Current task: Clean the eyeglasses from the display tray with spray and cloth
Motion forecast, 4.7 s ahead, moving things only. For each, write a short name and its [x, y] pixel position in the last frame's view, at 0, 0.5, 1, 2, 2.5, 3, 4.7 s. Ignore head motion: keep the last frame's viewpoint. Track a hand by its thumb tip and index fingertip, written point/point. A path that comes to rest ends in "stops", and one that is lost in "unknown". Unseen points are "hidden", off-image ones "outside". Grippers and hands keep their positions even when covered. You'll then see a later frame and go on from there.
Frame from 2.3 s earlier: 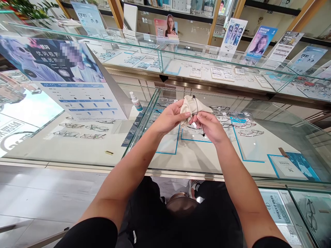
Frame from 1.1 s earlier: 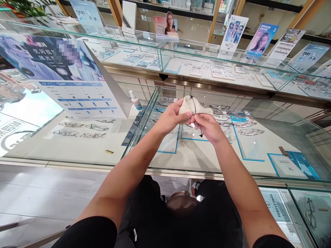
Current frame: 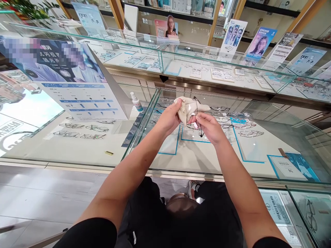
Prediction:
black thin-framed eyeglasses: [194, 115] [205, 110] [203, 111] [201, 111] [202, 111] [202, 112] [206, 112]
beige cleaning cloth: [189, 110] [196, 121] [198, 122] [195, 124] [200, 123] [194, 120] [120, 133]
left hand: [183, 98]/[188, 107] [195, 111]/[200, 122] [201, 121]/[202, 123] [202, 119]/[199, 118] [202, 125]/[201, 123] [198, 114]/[199, 121] [123, 121]/[117, 124]
right hand: [195, 116]/[191, 123] [207, 108]/[201, 112] [203, 110]/[198, 113] [200, 112]/[200, 116] [202, 110]/[203, 113] [201, 112]/[202, 114] [211, 111]/[209, 113]

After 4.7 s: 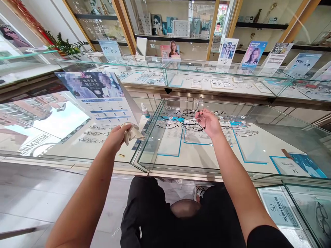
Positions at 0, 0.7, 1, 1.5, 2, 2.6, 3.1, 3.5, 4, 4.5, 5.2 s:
black thin-framed eyeglasses: [199, 114] [198, 115] [196, 119] [190, 119] [191, 119] [194, 118] [192, 72] [195, 61] [195, 64] [197, 62] [194, 65]
beige cleaning cloth: [132, 133] [118, 140] stops
left hand: [134, 124]/[130, 128] [142, 117]/[143, 109] [187, 110]/[187, 97] [185, 110]/[187, 109] [186, 110]/[186, 108] [196, 123]/[191, 107] [186, 82]/[167, 57] [190, 68]/[168, 45] [190, 71]/[171, 53] [194, 74]/[172, 49] [194, 72]/[173, 49]
right hand: [202, 112]/[202, 114] [201, 116]/[200, 117] [198, 117]/[199, 118] [192, 121]/[195, 124] [194, 120]/[196, 121] [202, 117]/[200, 121] [213, 94]/[223, 69] [211, 77]/[220, 59] [206, 77]/[217, 60] [208, 76]/[218, 57] [207, 79]/[215, 63]

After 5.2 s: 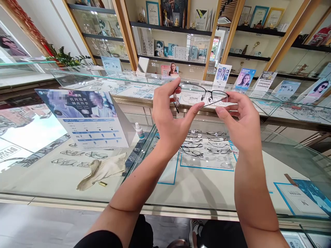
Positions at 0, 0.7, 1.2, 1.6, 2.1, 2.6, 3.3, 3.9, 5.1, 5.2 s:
left hand: [204, 104]/[182, 80] [200, 102]/[186, 84] [200, 102]/[187, 86] [203, 106]/[184, 85] [204, 106]/[185, 86] [197, 102]/[179, 81] [197, 104]/[179, 82] [198, 105]/[183, 83] [201, 104]/[189, 85] [201, 105]/[189, 85]
right hand: [217, 110]/[224, 94] [222, 106]/[234, 88] [221, 106]/[234, 88] [219, 109]/[226, 92] [219, 109]/[224, 93] [222, 105]/[228, 85] [236, 98]/[230, 90] [238, 98]/[228, 94] [240, 96]/[231, 95] [240, 96]/[231, 95]

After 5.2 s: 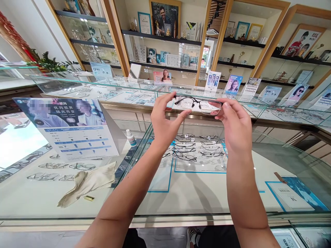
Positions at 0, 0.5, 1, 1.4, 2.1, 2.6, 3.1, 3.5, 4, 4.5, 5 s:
black thin-framed eyeglasses: [196, 104] [200, 109] [195, 114] [196, 115] [198, 112] [195, 108] [198, 115] [210, 134] [209, 140] [210, 143] [215, 154]
left hand: [190, 111]/[178, 93] [193, 115]/[184, 95] [198, 123]/[194, 104] [197, 124]/[194, 104] [197, 120]/[189, 102] [201, 116]/[198, 120] [200, 116]/[197, 121] [212, 134]/[207, 138] [212, 140]/[207, 144] [212, 144]/[207, 146] [213, 155]/[211, 158]
right hand: [224, 103]/[216, 102] [220, 107]/[214, 107] [205, 119]/[204, 122] [204, 120]/[204, 124] [201, 118]/[200, 121] [199, 115]/[196, 117] [220, 117]/[227, 131] [220, 135]/[220, 127] [217, 138]/[219, 130] [220, 139]/[222, 134] [246, 129]/[248, 146]

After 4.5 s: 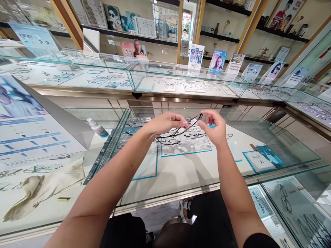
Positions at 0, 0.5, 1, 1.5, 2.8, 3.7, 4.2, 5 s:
black thin-framed eyeglasses: [189, 125] [197, 136] [200, 137] [200, 138] [165, 123] [164, 127] [162, 127] [165, 126]
left hand: [191, 126]/[187, 129] [195, 137]/[194, 141] [199, 138]/[198, 141] [202, 141]/[200, 140] [158, 127]/[166, 124] [161, 129]/[160, 132] [160, 130]/[159, 133] [164, 129]/[164, 131]
right hand: [199, 120]/[202, 114] [226, 107]/[228, 124] [225, 106]/[224, 122] [223, 107]/[219, 121] [165, 124]/[169, 126] [169, 127]/[170, 130] [179, 120]/[180, 117] [176, 126]/[177, 119]

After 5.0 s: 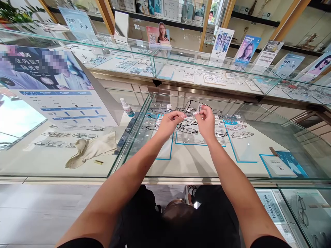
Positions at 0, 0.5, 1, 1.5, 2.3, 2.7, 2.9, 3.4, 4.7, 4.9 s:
black thin-framed eyeglasses: [187, 114] [174, 109] [173, 109] [187, 112] [194, 111] [197, 109] [196, 110] [187, 115] [196, 110] [197, 111]
small spray bottle: [127, 108] [127, 108] [127, 108] [127, 108] [126, 107] [132, 103] [152, 102] [172, 118] [161, 106] [133, 103]
left hand: [187, 116]/[185, 118] [175, 107]/[174, 108] [174, 106]/[172, 107] [186, 115]/[185, 116] [131, 102]/[114, 96] [139, 100]/[135, 99] [158, 99]/[156, 100] [171, 102]/[176, 120] [164, 99]/[166, 108] [138, 101]/[137, 100]
right hand: [197, 114]/[199, 108] [200, 114]/[200, 108] [197, 114]/[197, 109] [183, 119]/[182, 114] [191, 116]/[187, 115] [193, 114]/[190, 114] [195, 112]/[191, 115] [185, 117]/[185, 124] [196, 110]/[192, 115] [196, 110]/[192, 114]

